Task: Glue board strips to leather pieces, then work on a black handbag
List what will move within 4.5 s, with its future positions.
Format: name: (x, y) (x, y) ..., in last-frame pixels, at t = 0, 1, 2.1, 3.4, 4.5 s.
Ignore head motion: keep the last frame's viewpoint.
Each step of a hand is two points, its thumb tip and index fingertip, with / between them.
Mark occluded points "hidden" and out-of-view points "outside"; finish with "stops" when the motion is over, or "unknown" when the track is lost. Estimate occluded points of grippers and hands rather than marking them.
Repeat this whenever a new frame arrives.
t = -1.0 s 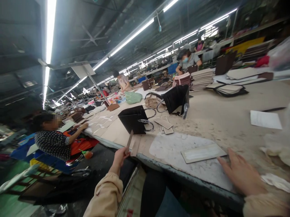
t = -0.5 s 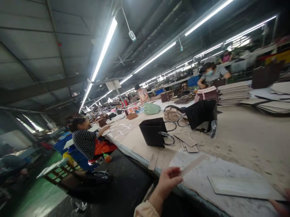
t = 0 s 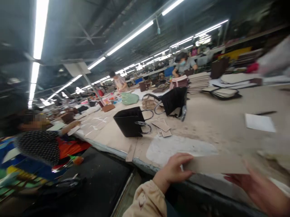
beige board strip: (217, 165) (200, 154) (197, 156) stops
left hand: (194, 175)/(194, 158) (172, 158)/(173, 151) (177, 161)/(181, 161) stops
right hand: (237, 158)/(217, 157) (219, 151)/(217, 148) (214, 153)/(212, 151) (214, 154)/(212, 151) (216, 154)/(213, 153)

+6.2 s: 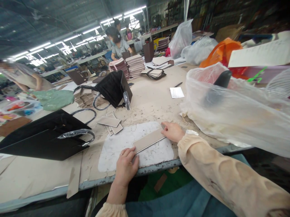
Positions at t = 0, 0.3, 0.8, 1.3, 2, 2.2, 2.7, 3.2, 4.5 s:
left hand: (136, 155)/(138, 155) (137, 153)/(137, 156) (138, 153)/(138, 156) (133, 152)/(132, 142) (135, 152)/(133, 141) (134, 152)/(134, 141) (134, 152)/(137, 146) (135, 151)/(137, 146) (141, 152)/(141, 145)
right hand: (164, 131)/(161, 125) (164, 132)/(160, 126) (163, 131)/(161, 128) (163, 131)/(161, 127) (163, 131)/(161, 126) (163, 131)/(161, 126) (163, 132)/(161, 128) (163, 131)/(162, 128) (154, 147)/(157, 132)

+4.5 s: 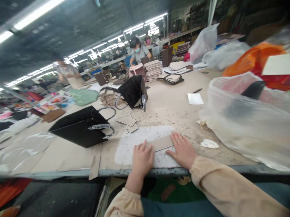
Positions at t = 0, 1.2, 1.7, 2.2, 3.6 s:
beige board strip: (161, 143) (166, 143) (159, 144) (125, 129) (126, 126)
pale rectangular leather piece: (161, 145) (161, 145) (160, 145) (125, 129) (126, 126)
beige board strip: (95, 165) (95, 165) (95, 165) (95, 165) (99, 157)
left hand: (155, 152)/(155, 146) (158, 149)/(155, 145) (155, 143)/(152, 149) (132, 132)/(128, 131) (95, 170)/(92, 173)
right hand: (168, 150)/(172, 135) (172, 148)/(174, 134) (178, 139)/(179, 128) (175, 139)/(177, 130) (175, 141)/(176, 132)

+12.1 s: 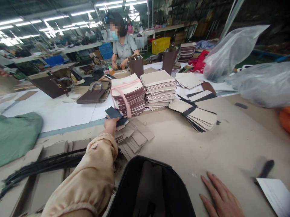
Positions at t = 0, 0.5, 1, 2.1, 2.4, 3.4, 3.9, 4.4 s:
right hand: (204, 198)/(203, 178) (204, 198)/(203, 178) (205, 198)/(204, 178) (210, 201)/(204, 183) (229, 216)/(214, 201) unknown

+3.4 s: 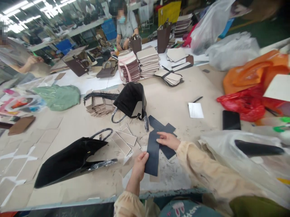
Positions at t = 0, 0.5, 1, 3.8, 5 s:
bunch of navy leather pieces: (155, 151) (163, 150) (164, 142) (157, 127) (157, 127)
beige board strip: (154, 177) (152, 166) (127, 161) (157, 96) (134, 170)
left hand: (149, 153)/(151, 153) (154, 180)/(155, 172) (121, 170)/(121, 162) unknown
right hand: (158, 137)/(158, 132) (169, 138)/(173, 139) (175, 158)/(173, 157) (159, 98)/(157, 99) (150, 166)/(145, 160)

